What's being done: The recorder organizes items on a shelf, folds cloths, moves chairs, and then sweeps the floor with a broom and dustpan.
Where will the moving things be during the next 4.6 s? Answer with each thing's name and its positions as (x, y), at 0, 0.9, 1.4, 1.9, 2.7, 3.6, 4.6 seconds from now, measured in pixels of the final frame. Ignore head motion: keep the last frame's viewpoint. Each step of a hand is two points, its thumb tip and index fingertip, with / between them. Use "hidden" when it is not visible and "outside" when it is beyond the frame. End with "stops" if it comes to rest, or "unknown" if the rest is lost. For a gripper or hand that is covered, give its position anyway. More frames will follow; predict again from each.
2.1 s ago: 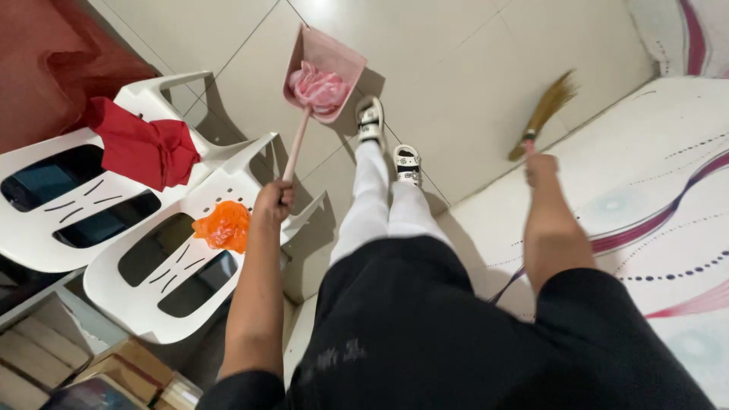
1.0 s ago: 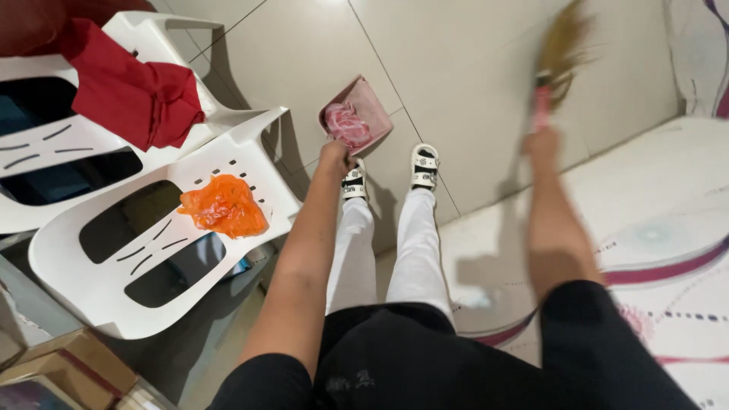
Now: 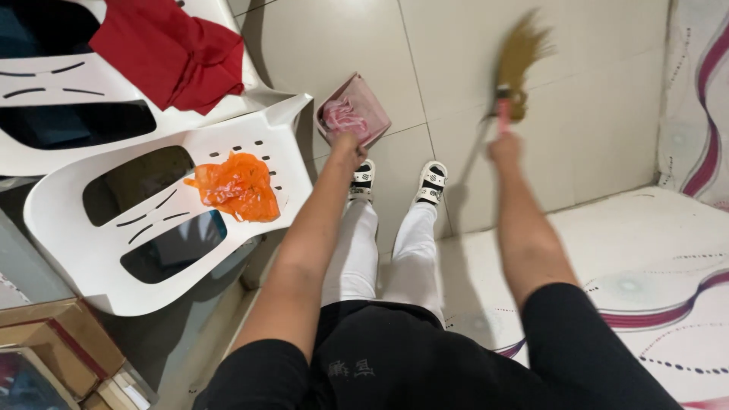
pink long-handled dustpan: (352, 113) (344, 71) (343, 52) (344, 47) (343, 66) (385, 97) (395, 100)
straw broom with red handle: (506, 89) outside outside (414, 28) (384, 56) (449, 161) (433, 153)
left hand: (356, 139)/(353, 132) (343, 93)/(341, 86) (343, 77)/(340, 71) (348, 78)/(335, 69) (362, 97)/(359, 92) (367, 122)/(367, 123) (368, 111)/(367, 111)
right hand: (493, 147)/(499, 145) (622, 27)/(628, 35) (436, 15)/(438, 15) (553, 3)/outside (446, 81)/(455, 83) (433, 200)/(433, 203) (422, 200)/(421, 205)

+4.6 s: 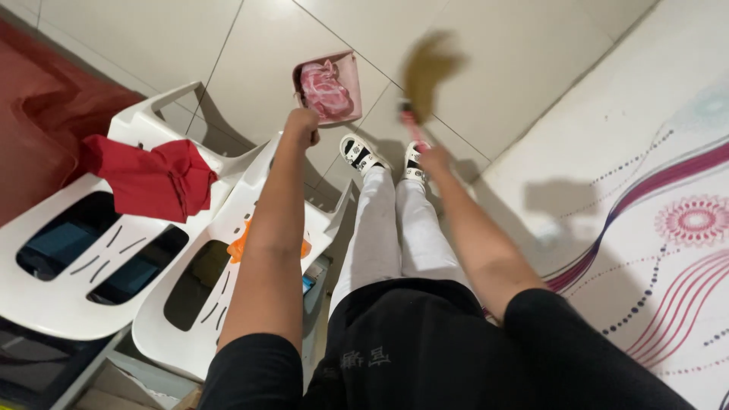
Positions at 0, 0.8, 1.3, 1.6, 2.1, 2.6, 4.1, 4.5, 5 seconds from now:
pink long-handled dustpan: (328, 90) (435, 66) (445, 36) (439, 26) outside outside outside outside outside
straw broom with red handle: (410, 102) (500, 143) (508, 102) (516, 34) (570, 71) (562, 43) outside outside outside
left hand: (314, 117)/(311, 118) (380, 94)/(378, 93) (422, 72)/(421, 72) (395, 51)/(392, 49) (410, 3)/(403, 8) outside outside outside outside
right hand: (429, 153)/(432, 158) (501, 224)/(499, 223) (501, 148)/(502, 155) (583, 136)/(578, 130) (541, 127)/(542, 131) (559, 161)/(566, 157) (623, 42)/(620, 50) outside outside

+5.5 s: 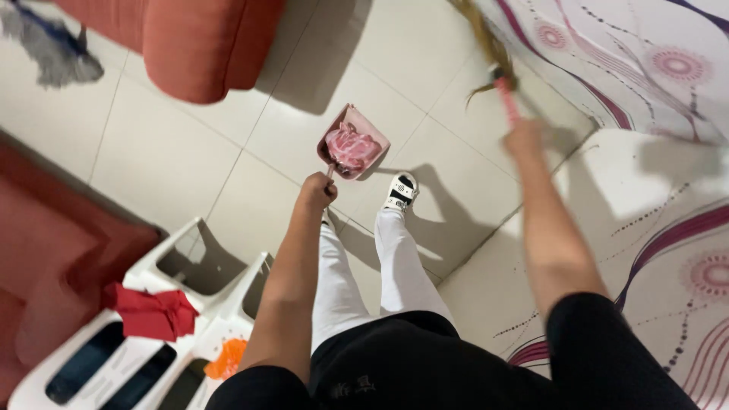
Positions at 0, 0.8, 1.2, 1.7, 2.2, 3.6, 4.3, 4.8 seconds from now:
pink long-handled dustpan: (352, 143) (341, 173) (315, 215) (266, 260) (274, 242) (234, 274) (249, 269) (284, 294)
straw broom with red handle: (497, 71) (484, 43) (343, 168) (364, 56) (277, 177) (176, 205) (224, 230) (256, 253)
left hand: (330, 177)/(327, 176) (319, 255)/(318, 257) (327, 282)/(325, 287) (280, 290)/(280, 289) (274, 274)/(276, 268) (237, 274)/(233, 272) (293, 275)/(295, 276) (379, 303)/(383, 303)
right hand: (511, 139)/(516, 135) (555, 91)/(555, 80) (390, 188)/(395, 185) (437, 70)/(446, 64) (324, 177)/(324, 171) (200, 174)/(198, 164) (244, 191)/(243, 179) (279, 218)/(284, 221)

